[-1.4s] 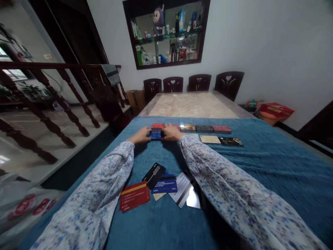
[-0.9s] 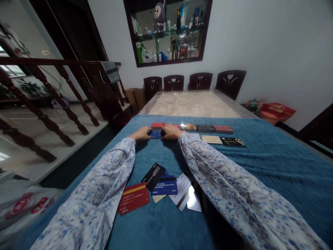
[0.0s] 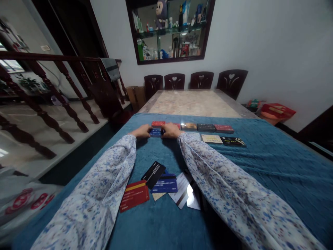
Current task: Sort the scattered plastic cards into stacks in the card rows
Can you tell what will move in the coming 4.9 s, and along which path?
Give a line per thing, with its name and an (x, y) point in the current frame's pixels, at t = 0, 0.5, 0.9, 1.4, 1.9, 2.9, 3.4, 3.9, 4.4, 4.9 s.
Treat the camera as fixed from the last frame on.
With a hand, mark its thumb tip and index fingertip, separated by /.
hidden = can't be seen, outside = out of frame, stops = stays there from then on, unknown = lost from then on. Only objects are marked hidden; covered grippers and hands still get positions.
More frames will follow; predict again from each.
red card with gold stripe: (134, 194) (134, 194) (134, 194) (134, 194) (134, 194) (133, 194) (132, 194) (133, 194) (134, 184) (134, 179)
left hand: (148, 136)/(153, 134) (148, 137)/(154, 130) (146, 139)/(150, 131) (141, 147)/(145, 140) (140, 159)/(146, 153) (124, 193)/(131, 186) (123, 204)/(128, 193) (121, 204)/(129, 198) (119, 186)/(119, 194) (121, 179)/(120, 188)
right hand: (162, 137)/(162, 133) (163, 138)/(161, 131) (164, 135)/(162, 133) (164, 140)/(162, 142) (162, 150)/(160, 152) (145, 190)/(143, 182) (146, 200)/(141, 187) (145, 197)/(143, 189) (148, 177)/(147, 180) (148, 177)/(148, 179)

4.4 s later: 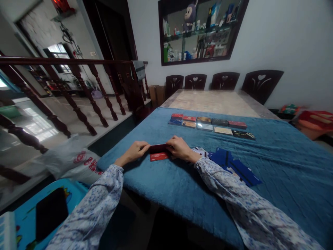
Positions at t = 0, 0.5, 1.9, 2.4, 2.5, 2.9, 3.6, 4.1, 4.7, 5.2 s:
red card with gold stripe: (158, 148) (158, 146) (168, 136) (171, 140) (171, 140) (170, 139) (171, 136) (175, 132) (184, 132) (199, 130)
left hand: (150, 146)/(148, 152) (150, 144)/(149, 150) (167, 138)/(171, 135) (164, 140)/(168, 137) (163, 140)/(167, 138) (163, 142)/(167, 136) (166, 142)/(169, 132) (169, 138)/(173, 130) (176, 136)/(181, 129) (190, 135)/(196, 127)
right hand: (168, 147)/(166, 150) (167, 148)/(167, 150) (170, 134)/(168, 133) (176, 139)/(172, 135) (177, 139)/(172, 135) (177, 140)/(173, 135) (178, 139)/(176, 132) (183, 136)/(180, 130) (191, 138)/(190, 129) (207, 136)/(205, 132)

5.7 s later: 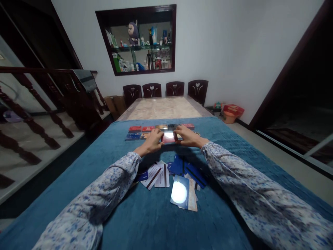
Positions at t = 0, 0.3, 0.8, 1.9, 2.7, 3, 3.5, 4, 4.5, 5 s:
red card with gold stripe: (169, 138) (175, 134) (181, 129) (188, 124) stops
left hand: (162, 144)/(165, 138) (168, 140)/(170, 136) (175, 134)/(177, 129) (183, 128)/(183, 126) (183, 129)/(183, 128) (183, 129)/(183, 127) (183, 129)/(185, 124) (182, 130)/(185, 127) (178, 140)/(182, 137) (185, 161)/(191, 159)
right hand: (178, 141)/(176, 140) (182, 139)/(181, 137) (188, 133)/(185, 129) (193, 128)/(190, 125) (193, 128)/(190, 127) (193, 128)/(190, 126) (193, 129)/(189, 123) (193, 127)/(190, 126) (191, 137)/(189, 138) (195, 147)/(194, 149)

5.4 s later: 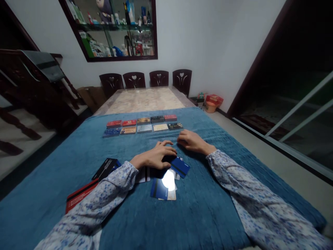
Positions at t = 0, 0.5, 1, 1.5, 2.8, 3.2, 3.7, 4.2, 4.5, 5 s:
blue card with black stripe: (180, 167) (178, 159) (171, 149) (171, 149) (167, 141) (167, 140) (167, 139) (165, 139) (161, 139) (147, 138)
left hand: (169, 166)/(179, 161) (171, 163)/(174, 156) (166, 152)/(167, 147) (162, 152)/(168, 149) (157, 144)/(164, 138) (157, 145)/(164, 137) (159, 145)/(162, 133) (158, 144)/(161, 134) (155, 144)/(158, 135) (139, 144)/(144, 135)
right hand: (179, 142)/(178, 144) (178, 145)/(176, 148) (174, 154)/(173, 148) (177, 152)/(173, 149) (176, 144)/(170, 137) (176, 145)/(169, 135) (174, 144)/(170, 133) (173, 143)/(170, 134) (169, 143)/(166, 134) (155, 143)/(153, 135)

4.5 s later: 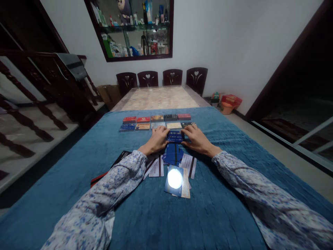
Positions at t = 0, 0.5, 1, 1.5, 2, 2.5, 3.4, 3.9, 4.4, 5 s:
blue card with black stripe: (175, 136) (161, 135) (145, 133) (131, 130) (126, 129) stops
left hand: (167, 141)/(171, 133) (152, 140)/(157, 132) (136, 138)/(142, 130) (124, 137)/(129, 129) (120, 134)/(124, 126) (122, 134)/(126, 127) (122, 134)/(127, 127) (121, 134)/(126, 126) (119, 137)/(124, 128) (116, 144)/(120, 135)
right hand: (182, 141)/(179, 132) (168, 140)/(166, 132) (152, 139)/(150, 131) (138, 136)/(138, 129) (133, 133)/(133, 127) (133, 133)/(135, 128) (133, 132)/(134, 128) (135, 132)/(134, 126) (138, 131)/(136, 127) (138, 140)/(134, 137)

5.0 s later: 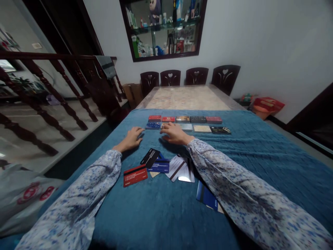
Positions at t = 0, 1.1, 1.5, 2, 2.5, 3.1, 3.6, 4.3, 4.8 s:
red card with black stripe: (135, 175) (135, 175) (135, 176) (135, 177) (135, 176) (137, 169) (141, 161) (148, 153) (153, 152)
left hand: (142, 139)/(145, 131) (133, 160)/(139, 153) (130, 170)/(136, 164) (131, 183)/(134, 173) (131, 182)/(135, 176) (130, 170)/(138, 169) (135, 162)/(138, 160) (146, 156)/(146, 153) (144, 153)/(146, 145)
right hand: (163, 138)/(160, 135) (152, 159)/(149, 154) (147, 173)/(143, 164) (145, 180)/(142, 168) (143, 176)/(143, 171) (145, 169)/(144, 165) (150, 161)/(146, 159) (154, 149)/(149, 149) (161, 146)/(156, 146)

